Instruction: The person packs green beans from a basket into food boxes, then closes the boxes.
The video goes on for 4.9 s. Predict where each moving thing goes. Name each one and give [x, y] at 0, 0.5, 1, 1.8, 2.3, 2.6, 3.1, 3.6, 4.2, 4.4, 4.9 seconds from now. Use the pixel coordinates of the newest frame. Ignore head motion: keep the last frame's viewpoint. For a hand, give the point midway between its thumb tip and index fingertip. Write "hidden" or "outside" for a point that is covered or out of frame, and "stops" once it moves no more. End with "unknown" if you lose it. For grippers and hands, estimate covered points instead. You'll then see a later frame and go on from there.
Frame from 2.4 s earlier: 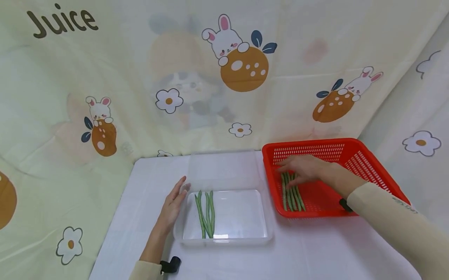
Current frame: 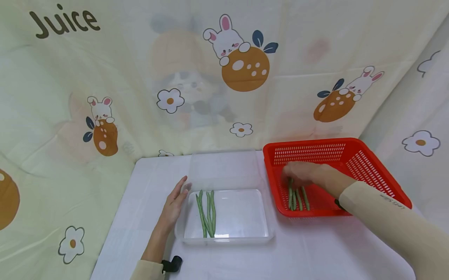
green bean: [290, 189] [283, 174] [276, 161] [243, 169] [228, 181] [219, 189] [212, 200] [206, 209] [205, 217] [205, 217] [204, 212]
right hand: [292, 187] [289, 174] [281, 163] [250, 170] [236, 182] [228, 187] [219, 197] [213, 206] [212, 213] [210, 211] [210, 196]

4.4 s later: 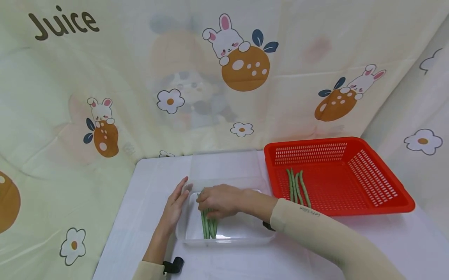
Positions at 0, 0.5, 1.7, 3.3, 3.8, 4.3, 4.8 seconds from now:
green bean: [290, 188] [290, 188] [290, 188] [291, 193] [287, 186] [282, 169] [271, 159]
right hand: [211, 212] [211, 197] [267, 165] [292, 186] [292, 182] [288, 166] [276, 158]

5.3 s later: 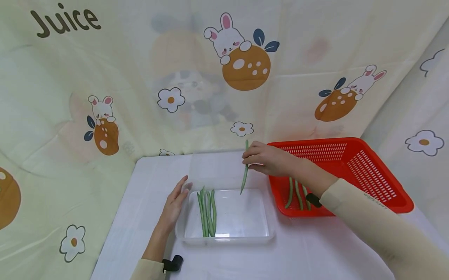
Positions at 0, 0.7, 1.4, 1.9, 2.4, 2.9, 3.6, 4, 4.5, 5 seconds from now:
green bean: [246, 167] [216, 186] [208, 204] [209, 210] stops
right hand: [253, 168] [224, 187] [216, 201] [218, 205] [206, 206] [212, 192] [259, 163] [275, 159] [293, 179] [292, 184]

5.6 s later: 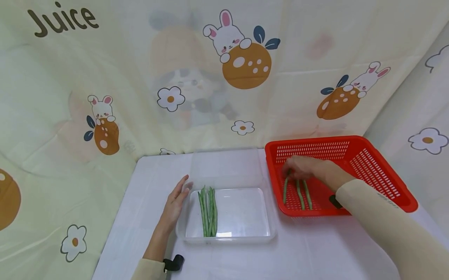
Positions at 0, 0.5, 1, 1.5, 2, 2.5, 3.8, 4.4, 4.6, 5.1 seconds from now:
green bean: [286, 184] [290, 184] [293, 182] [289, 168] [279, 155] [271, 150] [218, 195] [213, 207] [214, 209] [220, 213]
right hand: [290, 179] [293, 180] [292, 175] [294, 168] [286, 153] [276, 151] [226, 194] [220, 206] [221, 208] [215, 202]

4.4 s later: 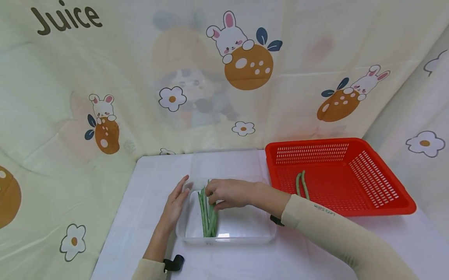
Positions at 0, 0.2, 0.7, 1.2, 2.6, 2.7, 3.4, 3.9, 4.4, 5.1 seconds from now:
green bean: [214, 208] [214, 209] [221, 214] stops
green bean: [297, 187] [297, 187] [297, 187] [297, 187] [297, 187] [297, 187] [292, 186] [289, 186] [288, 165] [258, 167]
right hand: [221, 206] [221, 208] [216, 203] [220, 191] [280, 164] [289, 171] unknown

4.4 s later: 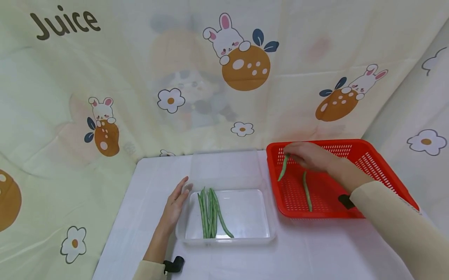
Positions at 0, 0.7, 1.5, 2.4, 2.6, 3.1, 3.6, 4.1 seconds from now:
green bean: [285, 165] [254, 167] [218, 189] [207, 215] stops
right hand: [291, 159] [264, 162] [231, 183] [218, 201] [216, 201] [216, 206] [214, 205] [218, 194]

